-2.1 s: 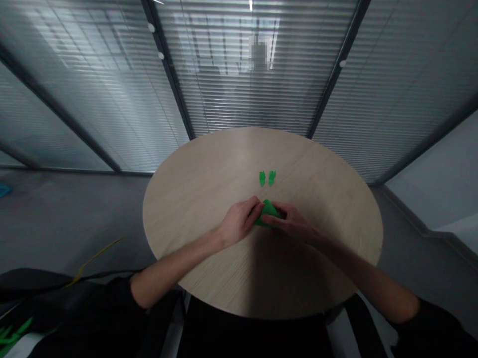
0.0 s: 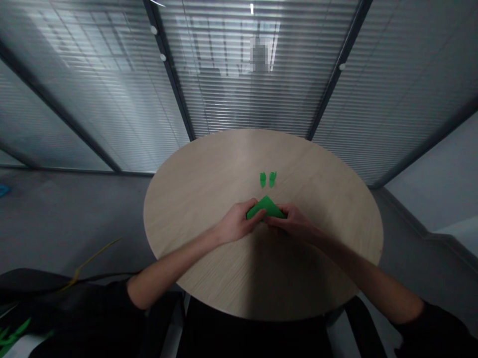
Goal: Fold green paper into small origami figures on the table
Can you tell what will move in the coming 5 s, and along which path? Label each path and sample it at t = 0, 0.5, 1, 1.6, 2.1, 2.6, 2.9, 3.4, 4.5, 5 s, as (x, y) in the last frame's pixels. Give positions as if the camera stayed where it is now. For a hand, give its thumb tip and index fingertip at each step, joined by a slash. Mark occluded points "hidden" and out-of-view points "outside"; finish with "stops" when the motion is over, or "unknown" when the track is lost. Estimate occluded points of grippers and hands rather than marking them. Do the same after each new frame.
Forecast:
left hand: (266, 210)/(259, 219) (267, 212)/(260, 221) (267, 212)/(260, 221) (261, 206)/(256, 214) (264, 210)/(258, 217) (267, 216)/(263, 218) (266, 222)/(264, 222) (261, 226)/(264, 225) (266, 224)/(265, 222) (260, 222)/(261, 221)
right hand: (264, 220)/(269, 224) (266, 220)/(272, 226) (267, 221)/(273, 225) (279, 215)/(284, 220) (268, 218)/(268, 218) (267, 219)/(273, 224) (267, 221)/(273, 225) (267, 222)/(273, 225) (271, 220)/(277, 224) (273, 219)/(279, 223)

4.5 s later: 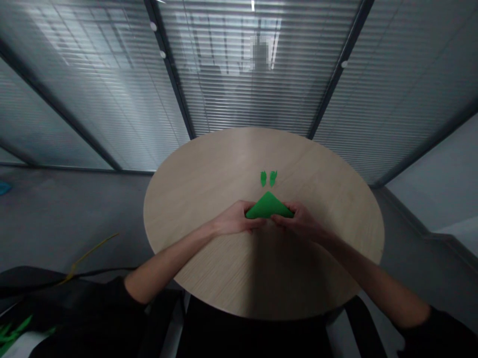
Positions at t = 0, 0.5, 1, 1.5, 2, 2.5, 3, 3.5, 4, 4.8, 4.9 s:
folded green paper sheet: (269, 207) (270, 207) (277, 203) (268, 206) (268, 208) (261, 202) (265, 208) (262, 206) (263, 207) (268, 215) (268, 216)
left hand: (266, 222)/(265, 221) (260, 221)/(261, 219) (249, 209)/(248, 214) (269, 219)/(267, 220) (269, 220)/(265, 222) (259, 212)/(255, 216) (263, 219)/(262, 220) (262, 218)/(261, 218) (263, 219)/(261, 220) (263, 214)/(267, 213) (263, 216)/(267, 213)
right hand: (271, 218)/(276, 223) (273, 218)/(279, 222) (279, 213)/(286, 219) (271, 219)/(274, 222) (273, 222)/(274, 223) (288, 213)/(292, 215) (270, 223)/(269, 221) (283, 217)/(288, 216) (273, 211)/(271, 211) (272, 220)/(272, 218) (273, 221)/(273, 220)

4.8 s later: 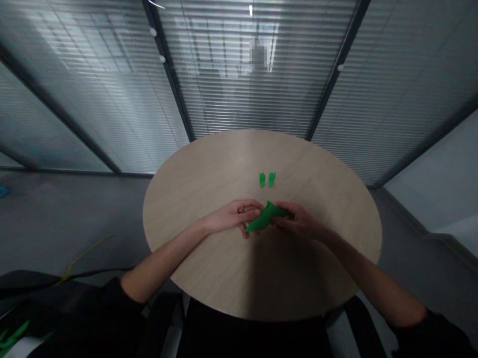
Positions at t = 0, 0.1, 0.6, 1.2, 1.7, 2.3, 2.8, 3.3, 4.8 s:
folded green paper sheet: (267, 216) (267, 217) (263, 215) (256, 212) (267, 205) (268, 210) (267, 205) (265, 206) (266, 210)
left hand: (262, 214)/(266, 214) (262, 216)/(266, 214) (258, 217)/(262, 207) (256, 211)/(258, 198) (250, 210)/(258, 204) (258, 214)/(258, 212) (263, 215)/(260, 196) (271, 219)/(262, 208) (267, 210)/(265, 212)
right hand: (271, 221)/(271, 219) (272, 221)/(272, 221) (271, 219)/(265, 211) (266, 218)/(258, 207) (280, 213)/(277, 208) (276, 215)/(279, 213) (269, 212)/(273, 201) (268, 210)/(271, 212) (271, 208)/(271, 211)

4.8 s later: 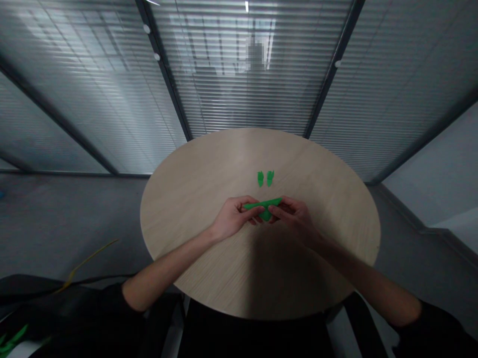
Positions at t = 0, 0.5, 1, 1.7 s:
right hand: (269, 207)/(269, 210) (271, 205)/(270, 212) (266, 208)/(270, 217) (262, 214)/(262, 220)

